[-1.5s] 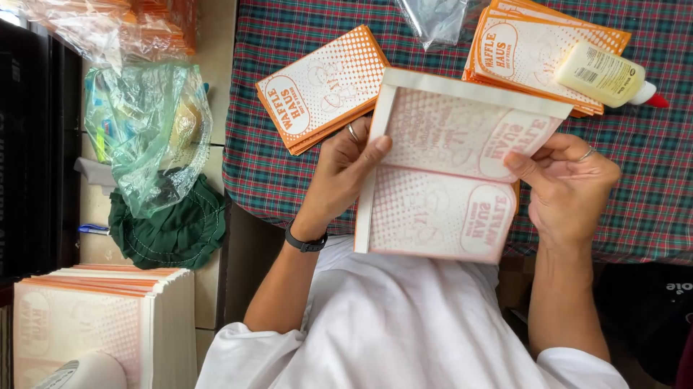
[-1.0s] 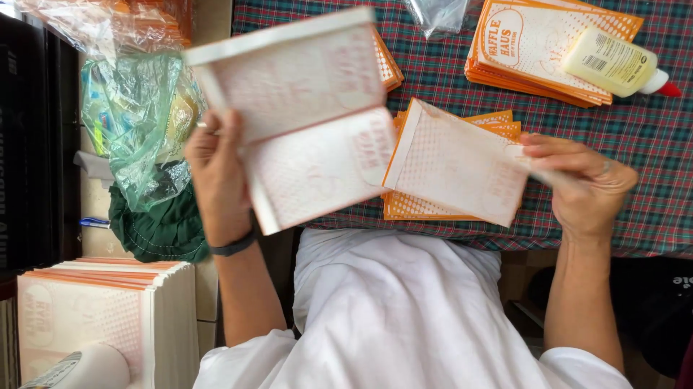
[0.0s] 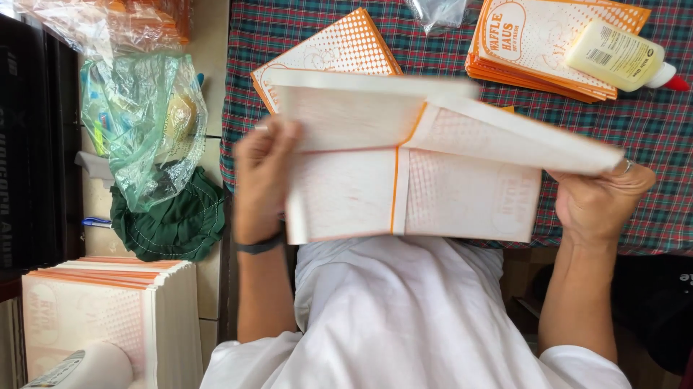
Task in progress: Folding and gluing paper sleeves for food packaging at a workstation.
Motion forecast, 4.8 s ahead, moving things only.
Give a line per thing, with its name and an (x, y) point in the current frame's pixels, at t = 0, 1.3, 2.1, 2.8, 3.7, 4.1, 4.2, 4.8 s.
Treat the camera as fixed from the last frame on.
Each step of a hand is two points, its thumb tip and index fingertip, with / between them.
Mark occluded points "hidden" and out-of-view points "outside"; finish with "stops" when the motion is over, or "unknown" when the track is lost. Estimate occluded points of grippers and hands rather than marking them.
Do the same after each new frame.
bunch of creased sleeve sheets: (357, 157) (255, 124) (426, 161) (346, 138) (258, 114) (476, 150) (492, 150) hidden
left hand: (296, 128)/(297, 139) (171, 124)/(185, 126) (335, 129)/(341, 135) (247, 117)/(253, 124) (174, 108)/(180, 103) (372, 111)/(365, 130) (411, 125)/(417, 133) (455, 166)/(463, 115)
right hand: (546, 161)/(573, 146) (524, 162)/(507, 177) (537, 152)/(561, 144) (519, 157)/(516, 165) (530, 155)/(529, 162) (592, 176)/(581, 125) (564, 165)/(587, 131) (491, 176)/(497, 132)

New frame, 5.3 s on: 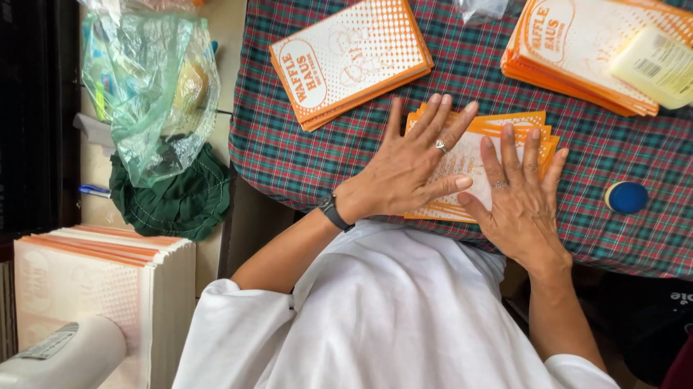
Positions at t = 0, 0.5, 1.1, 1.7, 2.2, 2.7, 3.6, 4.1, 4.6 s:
bunch of creased sleeve sheets: hidden hidden (520, 88) (480, 181) (330, 125) (469, 181) (349, 156) (453, 184) (424, 169)
left hand: (470, 183)/(473, 109) (408, 61)/(423, 35) (408, 152)/outside (420, 153)/(427, 158) (272, 111)/(274, 109) (398, 149)/(405, 154) (272, 134)/(272, 138) (384, 150)/(391, 150) (328, 136)/(334, 131)
right hand: (461, 196)/(487, 140) (494, 216)/(504, 147) (529, 119)/(532, 67) (531, 162)/(562, 153) (569, 182)/(570, 175) (546, 197)/(578, 151) (536, 171)/(530, 178) (547, 193)/(564, 150) (581, 173)/(608, 171)

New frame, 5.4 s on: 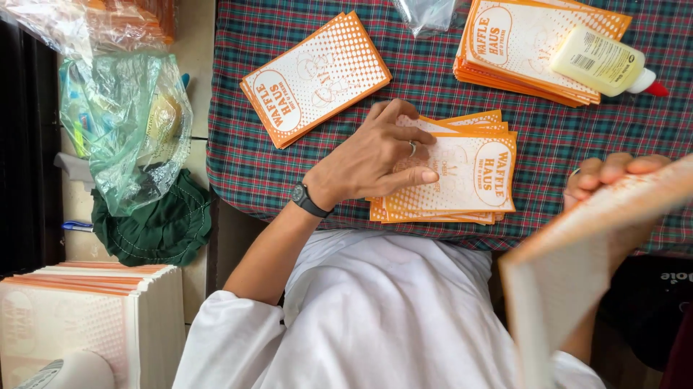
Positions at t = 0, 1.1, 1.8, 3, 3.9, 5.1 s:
bunch of creased sleeve sheets: (585, 254) (223, 126) (445, 179) (446, 174) (431, 145) hidden
left hand: (434, 182)/(417, 168) (153, 130)/(167, 133) (365, 148)/(363, 167) (369, 149)/(381, 152) (332, 105)/(344, 105) (435, 182)/(422, 121)
right hand: (652, 185)/(636, 170) (512, 156)/(511, 170) (515, 164)/(533, 145) (512, 165)/(538, 152) (508, 158)/(515, 165) (433, 188)/(449, 135)

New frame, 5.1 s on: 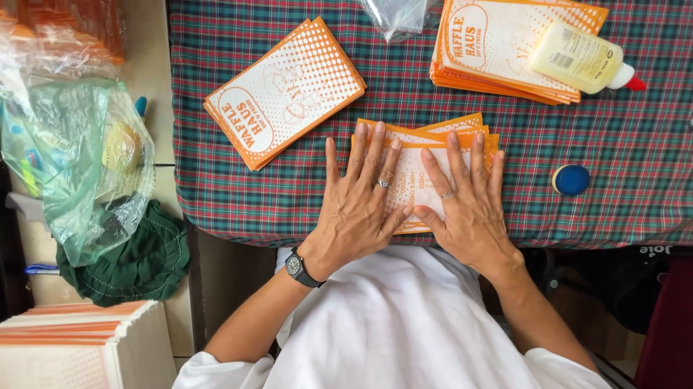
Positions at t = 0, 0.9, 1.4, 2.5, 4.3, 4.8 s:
bunch of creased sleeve sheets: hidden hidden (312, 139) (418, 204) (436, 201) (481, 203)
left hand: (415, 204)/(397, 141) (310, 128)/(288, 90) (256, 198)/(258, 170) (334, 188)/(348, 186) (345, 192)/(371, 162) (395, 191)/(418, 181)
right hand: (413, 208)/(426, 153) (425, 224)/(431, 158) (416, 238)/(401, 154) (492, 176)/(507, 150) unknown

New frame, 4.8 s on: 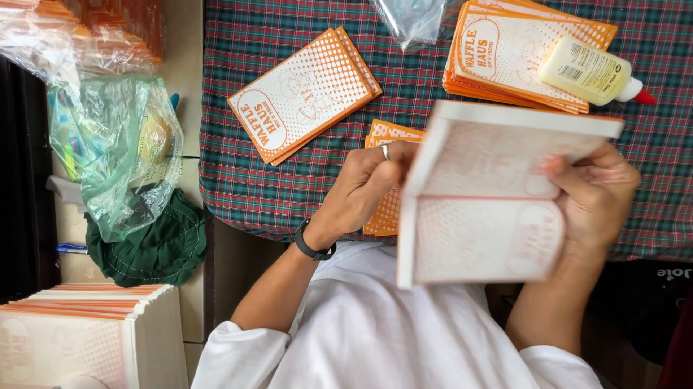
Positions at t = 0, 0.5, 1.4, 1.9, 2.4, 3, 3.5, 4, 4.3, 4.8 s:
stack of orange-and-white paper sleeves: (304, 95) (304, 95) (304, 95) (304, 95) (305, 95) (294, 39) (272, 56) (298, 92) (273, 111) (243, 224)
bunch of creased sleeve sheets: (493, 192) (434, 160) (205, 79) (312, 73) (416, 37) (462, 19) hidden hidden hidden hidden
left hand: (410, 168)/(432, 165) (331, 133)/(333, 142) (160, 86)/(156, 46) (249, 3)/outside (335, 89)/(305, 48) (290, 33)/(250, 36) (280, 103)/(262, 74) (292, 113)/(281, 108) (276, 129)/(263, 105) (186, 214)/(173, 204)
right hand: (554, 161)/(575, 148) (555, 154)/(567, 131) (438, 112)/(433, 87) (343, 80)/(354, 69) (431, 52)/(455, 45) (463, 44)/(492, 38) (296, 146)/(288, 125) (306, 125)/(303, 51) (322, 106)/(332, 83) (282, 196)/(280, 181)

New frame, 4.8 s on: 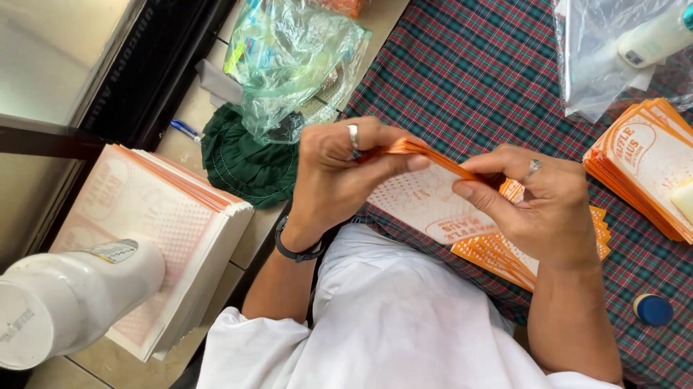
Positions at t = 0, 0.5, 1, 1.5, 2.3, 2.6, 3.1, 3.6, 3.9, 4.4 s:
stack of orange-and-white paper sleeves: (433, 189) (417, 175) (394, 183) (424, 174) (428, 69) (443, 73) (480, 84) (465, 74) (452, 69) (468, 63)
fanned pile of folded orange sleeves: (514, 249) (514, 249) (514, 249) (514, 249) (514, 249) (514, 249) (514, 249) (514, 249) (514, 249) (533, 244)
left hand: (424, 157)/(417, 144) (351, 128)/(352, 118) (321, 133)/(328, 126) (361, 116)/(368, 111) (435, 137)/(436, 120) (506, 180)/(488, 146) (530, 157)/(522, 127) (411, 88)/(441, 73) (447, 89)/(453, 54) (569, 170)/(560, 128)
right hand: (457, 183)/(468, 171) (492, 175)/(504, 166) (476, 200)/(489, 165) (511, 199)/(516, 151) (480, 70)/(489, 55) (494, 77)/(530, 55) (578, 232)/(591, 199) (557, 245)/(577, 200) (551, 247)/(574, 210) (583, 261)/(589, 233)

